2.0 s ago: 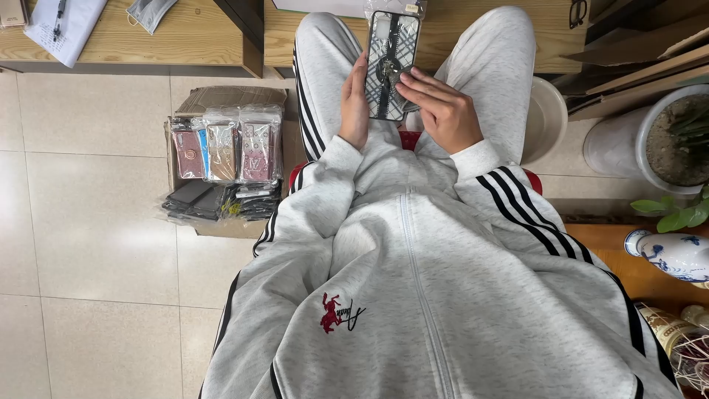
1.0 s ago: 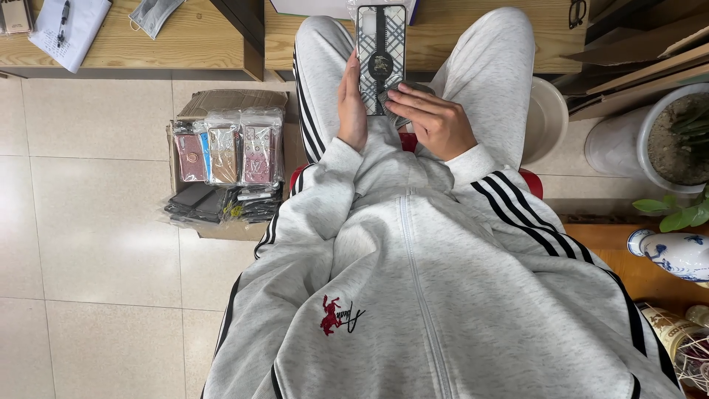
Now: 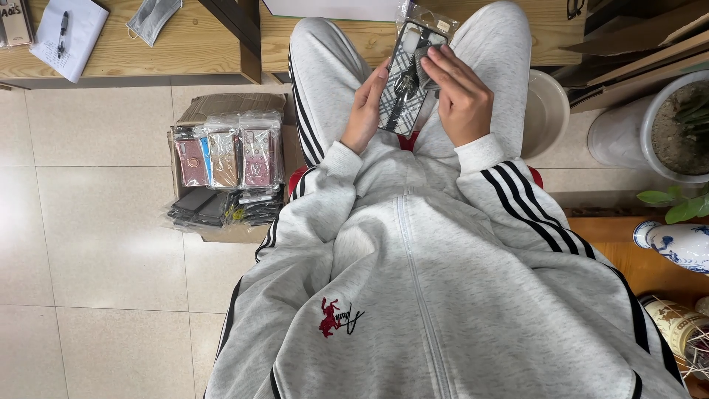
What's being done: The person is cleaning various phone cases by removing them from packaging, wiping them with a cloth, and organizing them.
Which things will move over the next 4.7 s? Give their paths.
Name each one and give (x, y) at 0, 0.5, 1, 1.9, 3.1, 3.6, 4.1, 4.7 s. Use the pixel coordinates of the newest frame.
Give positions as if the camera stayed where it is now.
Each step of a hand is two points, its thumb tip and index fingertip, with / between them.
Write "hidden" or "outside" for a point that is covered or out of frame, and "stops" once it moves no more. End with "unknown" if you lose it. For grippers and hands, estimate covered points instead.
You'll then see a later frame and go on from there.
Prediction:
plaid phone case in clear wrapper: (411, 78) (418, 81) (412, 81) (398, 67) (422, 92) (412, 85) (411, 75) (378, 55)
gray cleaning cloth: (428, 69) (444, 57) (435, 75) (402, 100) (450, 55) (459, 71) (459, 64) (422, 96)
left hand: (384, 73)/(391, 57) (393, 76)/(407, 58) (389, 79)/(402, 63) (372, 65)/(389, 42) (405, 87)/(418, 63) (388, 78)/(405, 55) (383, 73)/(398, 50) (353, 63)/(358, 41)
right hand: (450, 72)/(425, 59) (467, 71)/(447, 46) (422, 85)/(406, 75) (391, 114)/(372, 109) (474, 70)/(451, 42) (479, 73)/(460, 40) (452, 58)/(451, 48) (423, 95)/(412, 72)

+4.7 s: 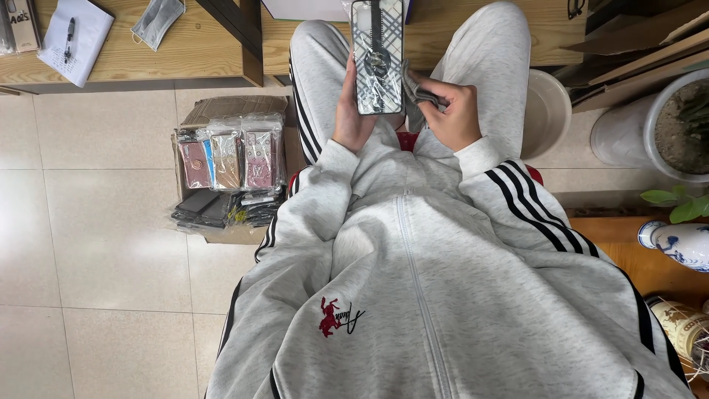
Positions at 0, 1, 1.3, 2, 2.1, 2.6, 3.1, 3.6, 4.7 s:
plaid phone case in clear wrapper: (378, 58) (411, 81) (418, 90) (405, 77) (401, 75) (385, 75) (364, 68) (390, 68) (400, 100)
gray cleaning cloth: (421, 98) (458, 68) (455, 65) (409, 88) (401, 97) (388, 122) (391, 119) (427, 87) (431, 66)
left hand: (353, 66)/(358, 44) (388, 87)/(404, 57) (405, 92)/(423, 68) (376, 79)/(402, 69) (372, 74)/(400, 62) (340, 71)/(376, 56) (330, 71)/(350, 56) (381, 78)/(386, 66) (380, 75)/(400, 70)
right hand: (422, 97)/(411, 75) (466, 74)/(463, 42) (462, 68)/(458, 46) (418, 100)/(401, 82) (411, 105)/(392, 90) (393, 130)/(368, 125) (402, 122)/(378, 124) (440, 90)/(421, 70) (454, 81)/(426, 62)

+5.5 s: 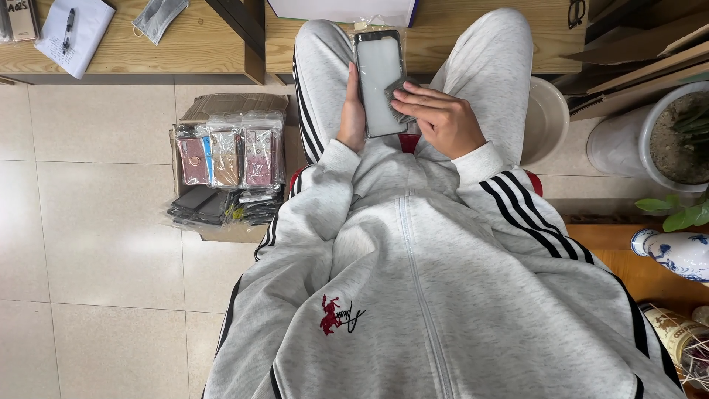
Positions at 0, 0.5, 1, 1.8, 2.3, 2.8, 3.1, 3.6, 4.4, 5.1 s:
plaid phone case in clear wrapper: (380, 83) (370, 79) (383, 83) (409, 109) (380, 81) (313, 30) (269, 10) outside outside outside
gray cleaning cloth: (400, 98) (396, 104) (402, 109) (422, 80) (422, 92) (441, 84) (442, 79) (424, 84) stops
left hand: (350, 66)/(372, 58) (341, 65)/(394, 62) (352, 67)/(402, 74) (397, 87)/(399, 83) (362, 48)/(382, 51) (283, 18)/(311, 6) outside outside outside outside
right hand: (418, 105)/(393, 103) (418, 108)/(391, 107) (399, 122)/(375, 124) (437, 88)/(413, 73) (438, 88)/(411, 72) (444, 66)/(447, 56) (449, 66)/(454, 53) (430, 72)/(431, 62) (423, 75)/(426, 78) (427, 75)/(430, 75)

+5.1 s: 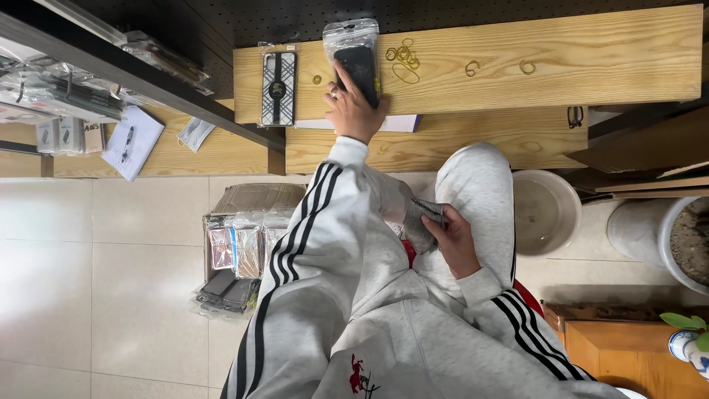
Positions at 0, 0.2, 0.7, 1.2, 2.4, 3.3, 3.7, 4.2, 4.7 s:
gray cleaning cloth: (422, 222) (423, 221) (425, 222) (430, 219) (455, 231) (410, 239) (391, 253) (388, 264) (393, 257)
black phone case in clear zip bag: (356, 73) (380, 71) (396, 69) (388, 72) (404, 219) (401, 203) (384, 190) (373, 190) (389, 197)
left hand: (390, 95)/(333, 64) (411, 93)/(359, 59) (423, 84)/(386, 51) (417, 108)/(356, 64) (385, 236)/(414, 225) (383, 211)/(403, 198) (352, 200)/(376, 191) (341, 205)/(368, 197) (362, 210)/(392, 207)
right hand: (424, 218)/(427, 216) (425, 217)/(426, 215) (427, 217)/(428, 215) (433, 214)/(432, 209) (459, 226)/(460, 222) (422, 244)/(399, 235) (413, 260)/(384, 256) (409, 271)/(380, 270) (415, 257)/(383, 258)

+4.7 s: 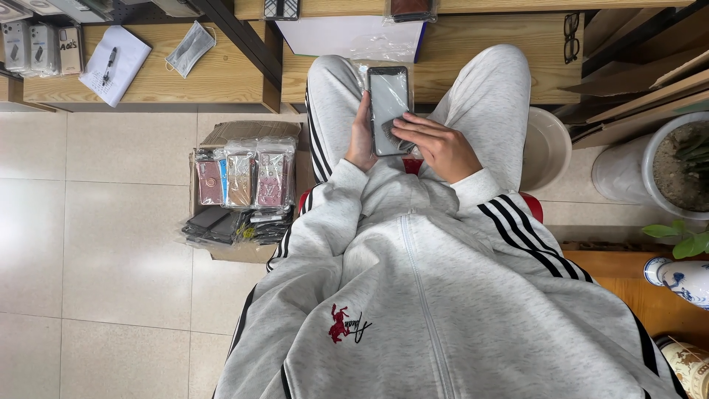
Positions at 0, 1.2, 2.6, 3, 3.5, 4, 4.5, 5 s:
gray cleaning cloth: (400, 133) (433, 114) (405, 136) (420, 113) (434, 104) (443, 109) (440, 121) (425, 128)
black phone case in clear zip bag: (390, 111) (408, 129) (408, 127) (412, 137) (415, 136) (410, 128) (403, 121) (391, 111)
left hand: (368, 95)/(398, 95) (377, 93)/(406, 100) (369, 91)/(411, 102) (378, 95)/(406, 108) (386, 93)/(421, 112) (375, 94)/(402, 102) (382, 91)/(408, 101) (367, 89)/(395, 91)
right hand: (422, 135)/(390, 132) (427, 126)/(400, 113) (418, 138)/(389, 131) (435, 122)/(410, 107) (448, 115)/(430, 95) (452, 111)/(441, 90) (443, 115)/(437, 102) (430, 121)/(421, 111)

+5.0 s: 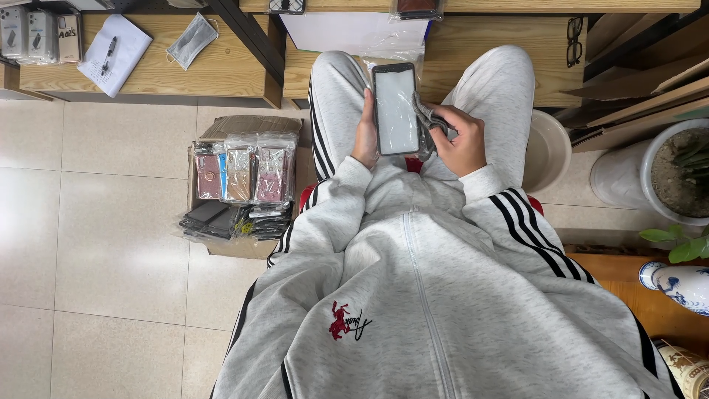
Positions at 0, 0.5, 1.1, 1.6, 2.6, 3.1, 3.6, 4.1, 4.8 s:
gray cleaning cloth: (430, 126) (427, 132) (437, 124) (469, 97) (429, 111) (415, 127) (412, 140) (417, 127) (446, 102)
black phone case in clear zip bag: (395, 109) (389, 107) (397, 105) (412, 116) (405, 111) (391, 103) (383, 102) (395, 105) (416, 122)
left hand: (372, 86)/(399, 88) (359, 84)/(401, 81) (394, 93)/(391, 79) (405, 100)/(405, 87) (390, 89)/(392, 76) (373, 88)/(373, 76) (363, 86)/(361, 74) (378, 87)/(378, 73) (416, 112)/(416, 84)
right hand: (434, 119)/(426, 109) (427, 132)/(425, 125) (443, 117)/(439, 111) (473, 98)/(476, 82) (435, 116)/(422, 96) (422, 134)/(403, 117) (418, 146)/(399, 137) (424, 131)/(407, 118) (450, 109)/(442, 91)

